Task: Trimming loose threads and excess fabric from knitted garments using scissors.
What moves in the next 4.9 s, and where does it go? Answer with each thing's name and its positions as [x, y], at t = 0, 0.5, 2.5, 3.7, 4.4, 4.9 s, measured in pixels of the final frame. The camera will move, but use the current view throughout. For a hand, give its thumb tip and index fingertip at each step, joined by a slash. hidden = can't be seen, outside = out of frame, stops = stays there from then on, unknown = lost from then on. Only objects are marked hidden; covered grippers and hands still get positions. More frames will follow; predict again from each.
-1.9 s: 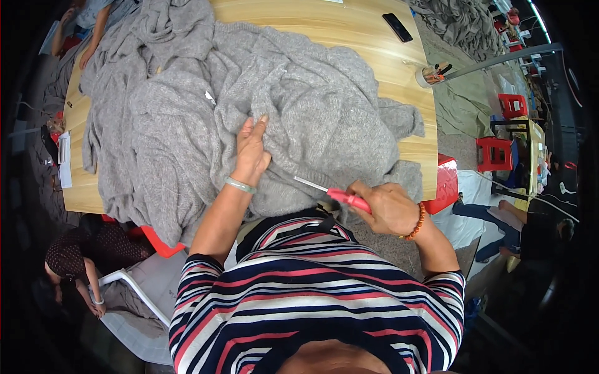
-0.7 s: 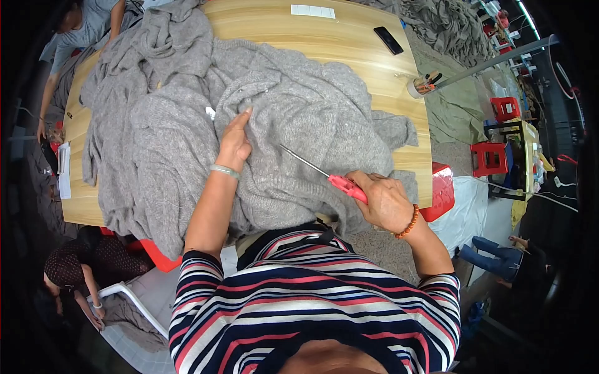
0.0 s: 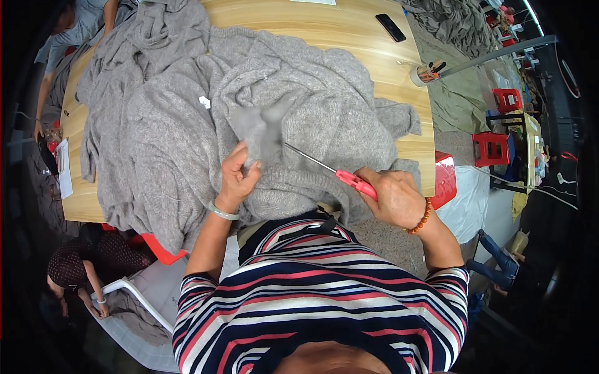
pink-handled scissors: [341, 175] [375, 158] outside [317, 146] [328, 161] [329, 160]
grey knitted sweater: [304, 145] [307, 148] outside [313, 18] stops
grey knitted sweater: hidden hidden [262, 138] [253, 136] [260, 156] [253, 145]
left hand: [258, 162]/[255, 163] [247, 118]/[231, 96] outside [248, 133]/[252, 128] [262, 154]/[262, 149] [209, 98]/[222, 96]
right hand: [360, 194]/[360, 180] [382, 183]/[385, 172] outside [342, 161]/[329, 142] [350, 175]/[339, 159] [345, 173]/[338, 157]

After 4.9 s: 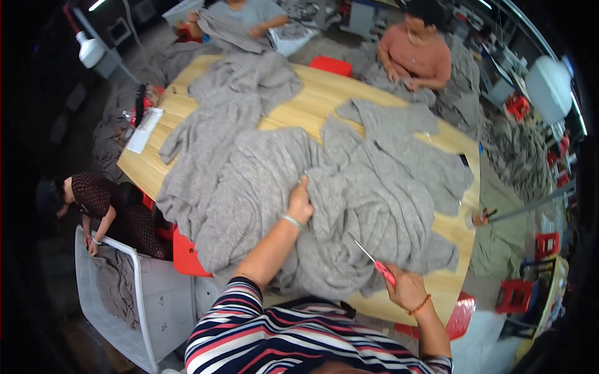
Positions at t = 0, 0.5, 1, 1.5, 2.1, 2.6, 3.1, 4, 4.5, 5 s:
pink-handled scissors: [378, 266] [372, 246] [372, 249] [367, 260] [356, 270] [359, 277] [371, 242] [453, 309] [422, 307] [400, 294]
grey knitted sweater: [326, 229] [324, 231] [322, 240] [323, 240] [316, 246] [320, 245] [336, 256] [378, 251] [389, 263] [374, 249]
left hand: [307, 174]/[315, 177] [326, 212]/[329, 205] [322, 221]/[330, 213] [320, 221]/[326, 220] [313, 226]/[319, 225] [307, 218]/[310, 212] [374, 328]/[377, 326] [434, 231]/[436, 222] [398, 230]/[402, 229] [337, 180]/[337, 179]
right hand: [386, 280]/[386, 266] [381, 265]/[382, 249] [378, 268]/[380, 254] [377, 277]/[377, 264] [370, 284]/[371, 273] [370, 292]/[371, 280] [365, 269]/[367, 257] [423, 325]/[431, 321] [414, 320]/[420, 315] [398, 308]/[404, 301]

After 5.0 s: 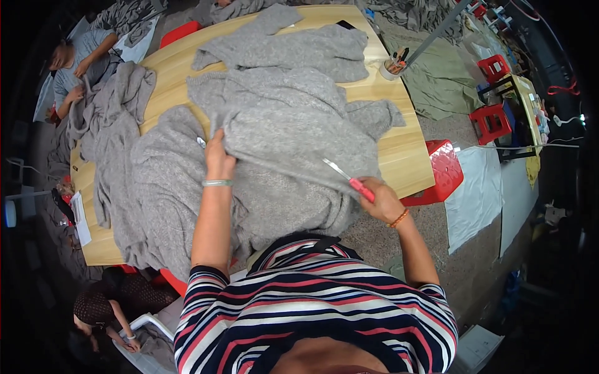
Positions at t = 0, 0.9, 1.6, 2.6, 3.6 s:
pink-handled scissors: [354, 182] [378, 172] [348, 185] [344, 185] [335, 184]
left hand: [218, 126]/[221, 124] [291, 146]/[292, 142] [292, 150]/[294, 147] [294, 169]/[293, 171] [262, 152]/[262, 151]
right hand: [362, 196]/[364, 186] [384, 187]/[386, 176] [362, 200]/[362, 188] [353, 202]/[356, 192] [352, 196]/[348, 181]

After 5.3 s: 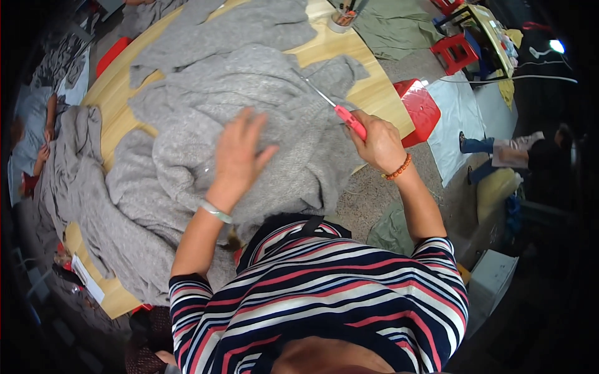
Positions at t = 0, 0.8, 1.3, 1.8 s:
pink-handled scissors: [341, 111] [342, 185] [286, 32] [246, 18]
grey knitted sweater: [253, 150] [271, 149] [268, 76] [179, 16]
left hand: [267, 139]/[258, 114] [319, 110]/[315, 98] unknown
right hand: [349, 131]/[351, 121] [358, 199]/[351, 187] [300, 43]/[295, 18] [263, 30]/[254, 15]

